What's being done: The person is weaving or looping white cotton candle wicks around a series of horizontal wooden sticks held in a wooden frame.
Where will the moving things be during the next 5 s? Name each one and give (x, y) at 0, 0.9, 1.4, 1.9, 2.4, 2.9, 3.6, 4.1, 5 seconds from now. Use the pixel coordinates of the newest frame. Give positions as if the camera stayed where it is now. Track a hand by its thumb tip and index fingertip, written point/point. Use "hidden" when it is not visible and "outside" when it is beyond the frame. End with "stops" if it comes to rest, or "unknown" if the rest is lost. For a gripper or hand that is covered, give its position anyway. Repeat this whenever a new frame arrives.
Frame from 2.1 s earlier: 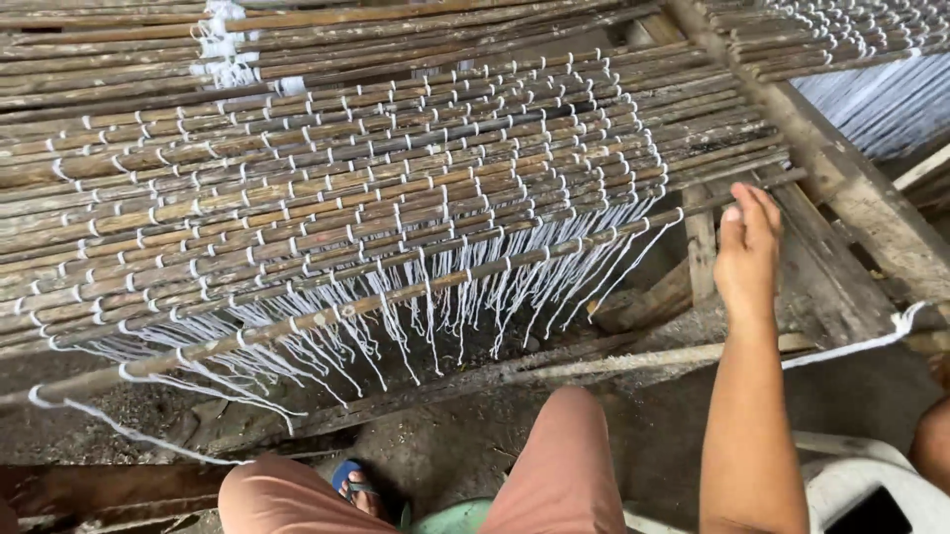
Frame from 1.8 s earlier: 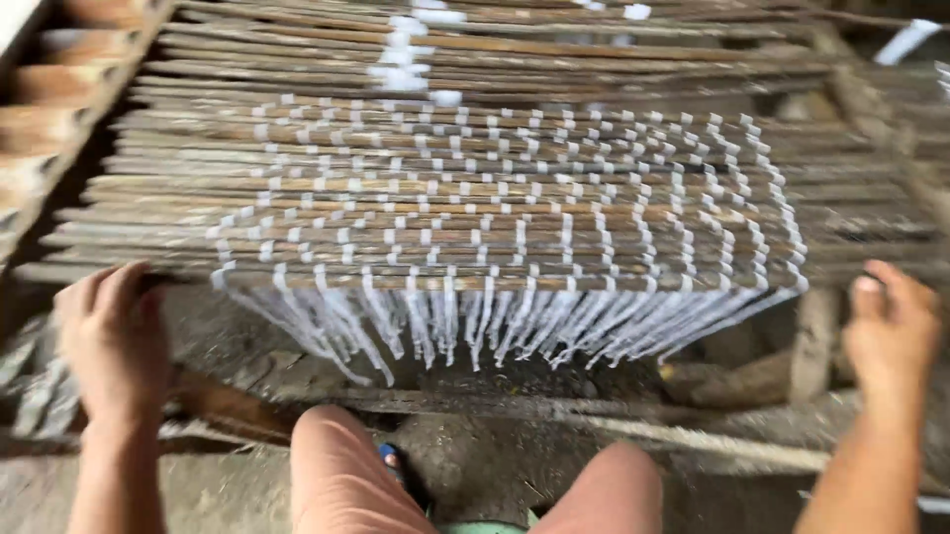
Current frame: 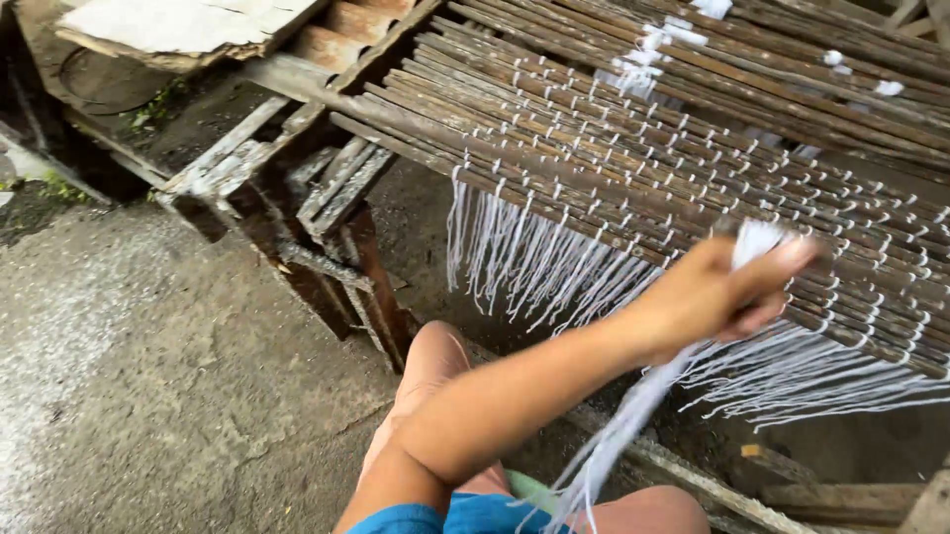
long thin wooden stick: hidden (672, 311) (669, 306) (657, 299) (649, 300) (652, 298) (651, 299) (652, 298) (643, 298)
bundle of white cotton wicks: hidden (539, 322) (585, 315) (596, 316) (594, 306) (596, 305) (596, 311) (594, 307) (586, 307)
left hand: (786, 237)/(796, 275) (559, 273)/(558, 294) (612, 297)/(611, 314) (608, 302)/(610, 304) (599, 304)/(600, 306) (604, 300)/(605, 304) (620, 309)/(616, 303) (612, 302)/(608, 302) (601, 299)/(599, 307)

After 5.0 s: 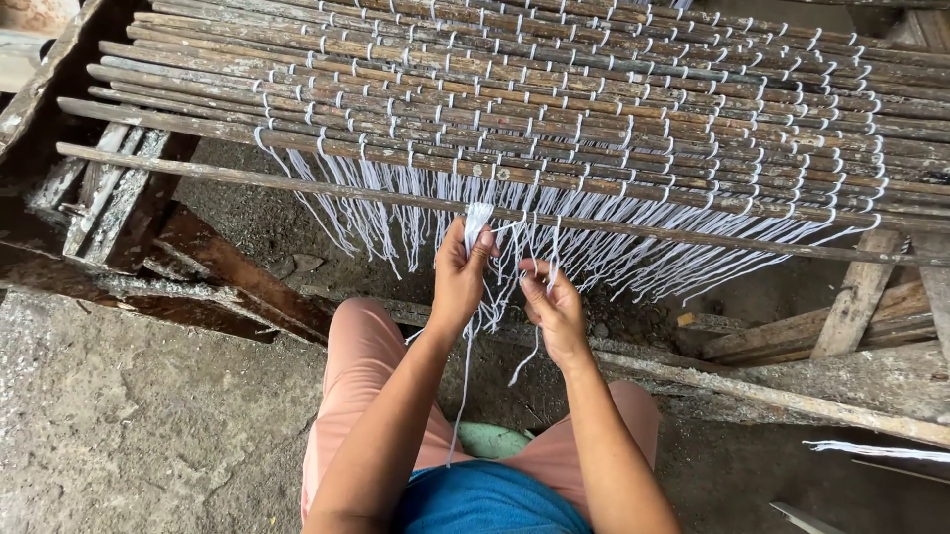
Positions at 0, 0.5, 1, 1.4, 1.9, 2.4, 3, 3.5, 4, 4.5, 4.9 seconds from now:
bundle of white cotton wicks: (475, 245) (474, 246) (474, 253) (475, 252) (476, 248) (475, 251) (456, 241) (455, 238) (456, 240) (458, 236) (467, 237)
left hand: (488, 232)/(490, 240) (483, 233)/(485, 240) (510, 281)/(500, 272) (493, 269)/(487, 274) (499, 264)/(497, 257) (511, 263)/(508, 240) (483, 240)/(488, 246) (478, 241)/(486, 250) (483, 241)/(492, 252) (486, 242)/(488, 249) (481, 242)/(481, 228)
right hand: (526, 279)/(524, 268) (523, 276)/(520, 265) (497, 281)/(500, 283) (510, 289)/(516, 293) (535, 316)/(532, 273) (522, 248)/(523, 233) (643, 247)/(616, 254) (842, 267)/(800, 274) (778, 290)/(718, 297) (684, 313)/(677, 327) (569, 349)/(587, 366)

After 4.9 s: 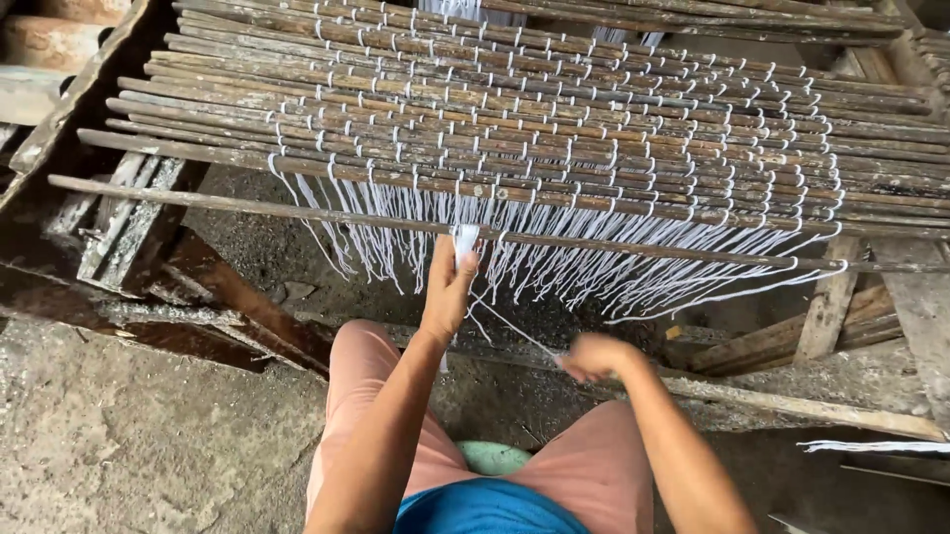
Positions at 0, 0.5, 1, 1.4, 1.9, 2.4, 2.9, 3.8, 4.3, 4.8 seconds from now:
bundle of white cotton wicks: (463, 252) (461, 249) (463, 248) (464, 248) (463, 248) (462, 249) (460, 257) (457, 254) (442, 256) (443, 258)
left hand: (477, 256)/(476, 243) (461, 249)/(473, 257) (462, 247)/(477, 255) (461, 248)/(475, 259) (459, 245)/(477, 251) (458, 245)/(473, 252) (474, 259)/(478, 266) (468, 266)/(472, 271) (461, 261)/(470, 264) (461, 262)/(470, 267)
right hand: (563, 361)/(581, 376) (474, 248)/(477, 242) (478, 238)/(480, 231) (469, 236)/(471, 232) (492, 240)/(492, 240) (497, 239)/(493, 231) (511, 245)/(502, 240) (506, 247)/(486, 252) (687, 269)/(670, 282) (735, 256)/(676, 276)

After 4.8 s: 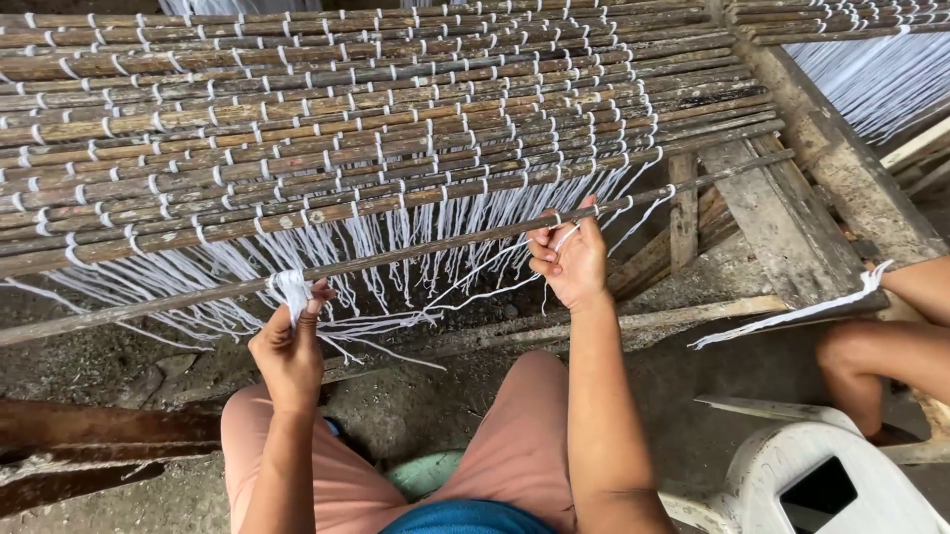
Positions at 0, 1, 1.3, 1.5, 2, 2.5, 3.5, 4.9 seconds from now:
long thin wooden stick: (386, 258) (377, 249) (377, 251) (370, 253) (365, 251) (364, 254) (367, 260) (370, 263)
bundle of white cotton wicks: (294, 300) (318, 289) (321, 289) (319, 293) (308, 292) stops
right hand: (589, 202)/(544, 237) (503, 312)/(521, 301) (438, 381)/(451, 379) (356, 293)/(351, 286) (321, 282)/(322, 281) (333, 277)/(328, 271) (473, 243)/(460, 259) (472, 300)/(467, 317)

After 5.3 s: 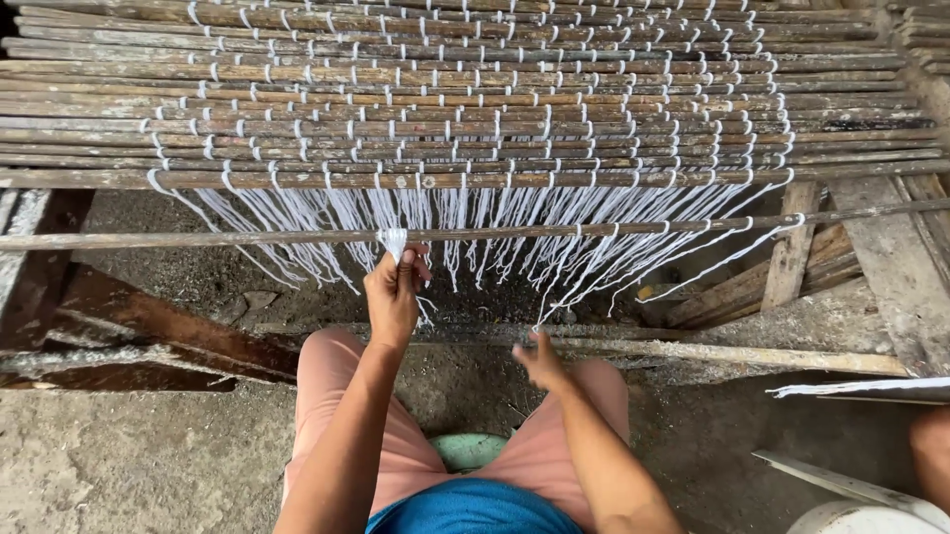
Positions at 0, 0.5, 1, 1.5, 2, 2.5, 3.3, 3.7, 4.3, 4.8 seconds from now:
bundle of white cotton wicks: (395, 249) (403, 250) (405, 252) (379, 253) (373, 257) (368, 254) (377, 251) (374, 247) (383, 252) (381, 252)
left hand: (408, 252)/(428, 255) (399, 261)/(416, 256) (405, 263)/(417, 268) (376, 252)/(387, 253) (388, 259)/(389, 256) (377, 255)/(401, 257) (375, 264)/(394, 256) (369, 262)/(380, 256) (379, 263)/(387, 262) (384, 262)/(392, 274)
right hand: (517, 340)/(527, 337) (429, 259)/(421, 251) (418, 254)/(420, 251) (453, 248)/(451, 248) (409, 266)/(404, 242) (521, 237)/(488, 256) (429, 342)/(431, 353) (385, 247)/(386, 243) (409, 242)/(411, 237) (398, 257)/(402, 258)

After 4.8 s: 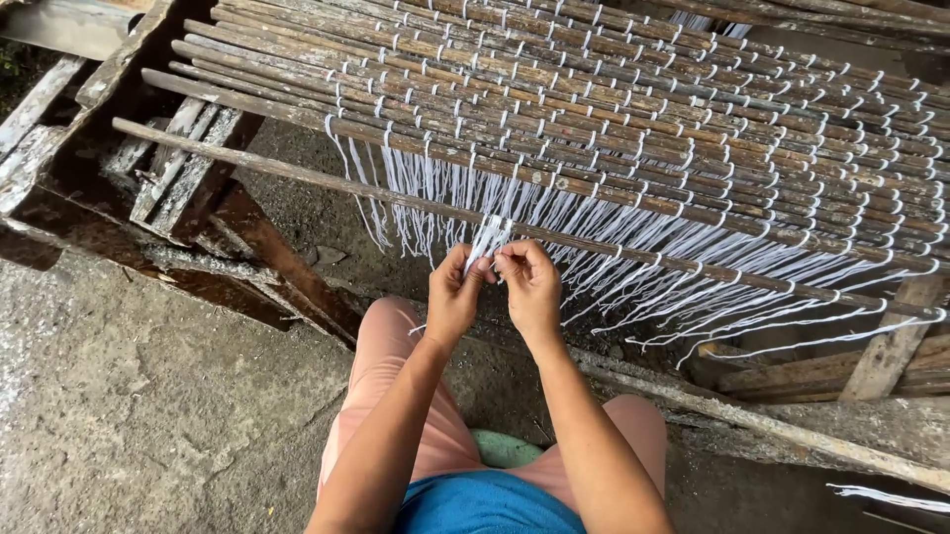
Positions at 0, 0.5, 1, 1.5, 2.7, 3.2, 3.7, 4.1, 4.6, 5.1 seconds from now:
long thin wooden stick: (573, 242) (571, 241) (571, 239) (571, 242) (561, 228) (560, 234) (561, 233) (566, 237) (557, 240) (553, 238)
bundle of white cotton wicks: (484, 246) (476, 243) (479, 246) (487, 236) (468, 222) (468, 228) (465, 235) (469, 231) (462, 229) (457, 226)
left hand: (485, 257)/(489, 270) (468, 250)/(478, 259) (472, 250)/(482, 259) (500, 234)/(499, 235) (471, 217)/(474, 222) (467, 222)/(470, 227) (461, 236)/(463, 233) (467, 245)/(475, 243) (460, 236)/(472, 252) (452, 237)/(461, 257)
right hand: (498, 255)/(502, 257) (534, 262)/(531, 264) (529, 254)/(524, 252) (504, 242)/(509, 229) (504, 290)/(499, 281) (486, 344)/(473, 352) (487, 272)/(482, 252) (473, 240)/(478, 228) (468, 269)/(467, 273) (485, 242)/(483, 236)

